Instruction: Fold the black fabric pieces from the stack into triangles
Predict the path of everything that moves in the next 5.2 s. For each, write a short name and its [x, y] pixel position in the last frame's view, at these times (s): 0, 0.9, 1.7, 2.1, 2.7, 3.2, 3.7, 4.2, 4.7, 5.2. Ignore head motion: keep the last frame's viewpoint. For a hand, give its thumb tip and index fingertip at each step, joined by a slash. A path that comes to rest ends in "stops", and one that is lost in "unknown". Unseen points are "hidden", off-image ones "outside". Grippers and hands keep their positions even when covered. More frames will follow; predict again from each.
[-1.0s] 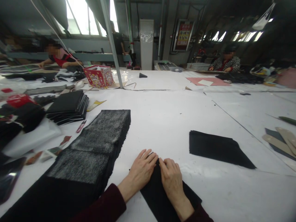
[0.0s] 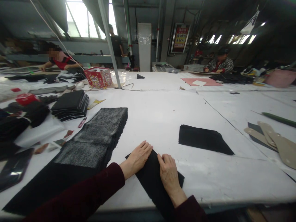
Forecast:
black fabric piece: [153, 177] [154, 175] [157, 177] [157, 177] [159, 178] [159, 178] [160, 178] [157, 177] [157, 174] [161, 167]
left hand: [147, 156]/[153, 147] [150, 157]/[159, 151] [157, 161]/[171, 159] [162, 165]/[174, 162] [165, 168]/[179, 165] [168, 171]/[185, 170] [168, 173]/[184, 170] [167, 171]/[181, 166] [152, 155]/[160, 151] [159, 151]/[158, 154]
right hand: [161, 161]/[157, 155] [166, 164]/[162, 158] [177, 171]/[172, 166] [181, 175]/[176, 168] [186, 179]/[181, 172] [188, 183]/[184, 178] [200, 189]/[192, 176] [183, 184]/[181, 169] [190, 189]/[189, 177] [174, 165]/[173, 152]

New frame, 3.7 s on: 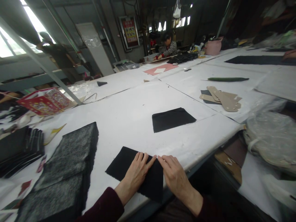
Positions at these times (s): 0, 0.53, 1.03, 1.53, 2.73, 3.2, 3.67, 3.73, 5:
black fabric piece: [141, 175] [140, 174] [139, 173] [141, 165] [161, 123] [170, 120] stops
left hand: [144, 166]/[156, 156] [143, 165]/[153, 154] [126, 159]/[134, 150] [130, 151]/[131, 154] [146, 121]/[145, 115] outside outside outside unknown
right hand: [167, 165]/[160, 158] [158, 169]/[153, 157] [162, 169]/[160, 160] [147, 157]/[142, 146] unknown

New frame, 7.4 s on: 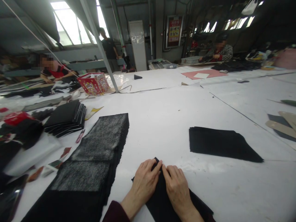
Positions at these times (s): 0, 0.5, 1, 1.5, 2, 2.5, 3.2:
black fabric piece: [160, 199] [161, 197] [160, 197] [160, 196] [161, 201] [168, 214] [171, 209]
left hand: [157, 172]/[162, 162] [157, 171]/[161, 161] [157, 171]/[160, 159] [156, 171]/[159, 159] [153, 170]/[161, 161] [157, 181]/[165, 168] [156, 176]/[167, 165]
right hand: [167, 174]/[162, 165] [167, 173]/[162, 166] [167, 173]/[162, 166] [166, 173]/[161, 166] [167, 174]/[162, 167] [173, 183]/[166, 175] [178, 181]/[172, 174]

